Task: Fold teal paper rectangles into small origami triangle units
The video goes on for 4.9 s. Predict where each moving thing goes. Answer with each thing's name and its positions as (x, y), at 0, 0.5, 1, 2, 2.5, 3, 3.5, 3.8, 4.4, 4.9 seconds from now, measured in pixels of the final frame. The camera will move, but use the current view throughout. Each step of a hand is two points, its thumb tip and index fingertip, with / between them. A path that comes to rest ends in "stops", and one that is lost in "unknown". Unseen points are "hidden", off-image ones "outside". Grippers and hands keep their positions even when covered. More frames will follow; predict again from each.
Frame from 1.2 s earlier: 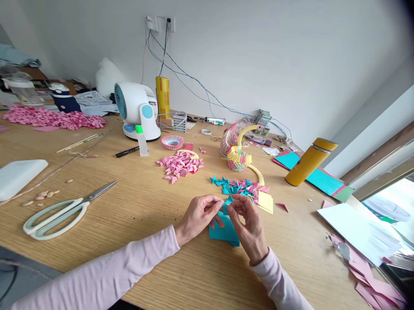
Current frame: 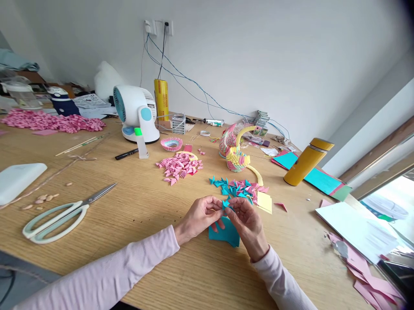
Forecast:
left hand: (230, 213)/(224, 209) (226, 208)/(224, 205) (229, 209)/(223, 208) (224, 211)/(226, 210) (229, 212)/(232, 212) (228, 210)/(226, 210) (225, 203)/(221, 203) (226, 210)/(228, 207) (225, 211)/(221, 211) (227, 209)/(225, 209)
right hand: (227, 209)/(229, 205) (229, 208)/(227, 212) (226, 210)/(223, 213) (226, 209)/(225, 213) (229, 209)/(227, 214) (231, 207)/(229, 206) (229, 209)/(233, 199) (231, 209)/(233, 200) (227, 209)/(227, 209) (227, 212)/(227, 210)

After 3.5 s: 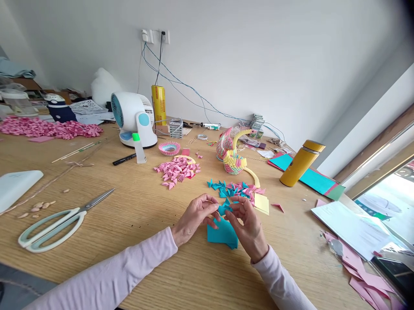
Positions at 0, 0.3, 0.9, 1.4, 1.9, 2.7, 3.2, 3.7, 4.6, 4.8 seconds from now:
left hand: (222, 205)/(219, 206) (224, 212)/(226, 210) (223, 214)/(219, 213) (225, 212)/(223, 211) (227, 212)/(224, 214) (226, 213)/(224, 214) (225, 215)/(226, 214) (226, 214)/(227, 215) (226, 214)/(224, 214) (224, 210)/(222, 211)
right hand: (226, 211)/(231, 201) (229, 211)/(231, 202) (224, 211)/(225, 212) (225, 214)/(225, 212) (224, 219)/(223, 205) (228, 219)/(227, 201) (228, 217)/(228, 199) (229, 217)/(228, 200) (227, 215)/(225, 203) (230, 208)/(228, 204)

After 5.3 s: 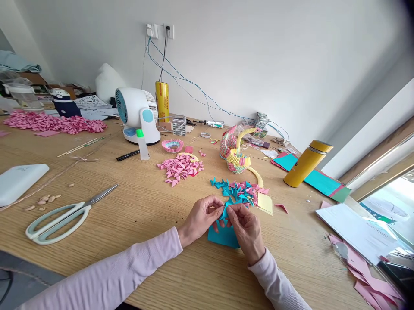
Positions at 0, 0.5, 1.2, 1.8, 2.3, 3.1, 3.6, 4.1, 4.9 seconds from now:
small teal origami paper piece: (226, 210) (227, 210) (228, 213) (229, 214) (227, 212) (227, 211) (224, 204) (220, 200) (220, 200)
left hand: (228, 207)/(224, 209) (231, 213)/(229, 213) (232, 219)/(230, 216) (231, 217)/(234, 217) (231, 214)/(228, 215) (231, 216)/(229, 214) (223, 199)/(227, 201) (219, 205)/(220, 206) (219, 209)/(226, 202)
right hand: (228, 209)/(226, 214) (230, 209)/(228, 212) (231, 210)/(229, 214) (232, 210)/(230, 214) (231, 211)/(229, 215) (232, 213)/(230, 216) (229, 202)/(222, 202) (235, 200)/(227, 195) (219, 207)/(218, 199)

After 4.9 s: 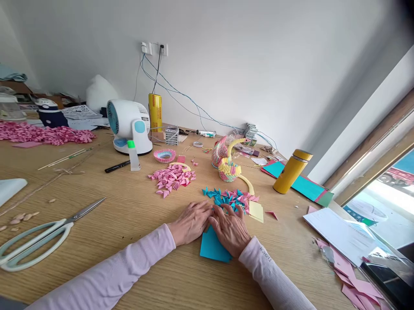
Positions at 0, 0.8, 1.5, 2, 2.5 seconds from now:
right hand: (211, 217)/(211, 209) (220, 213)/(213, 206) (226, 238)/(217, 226) (233, 224)/(224, 222) (250, 213)/(246, 200)

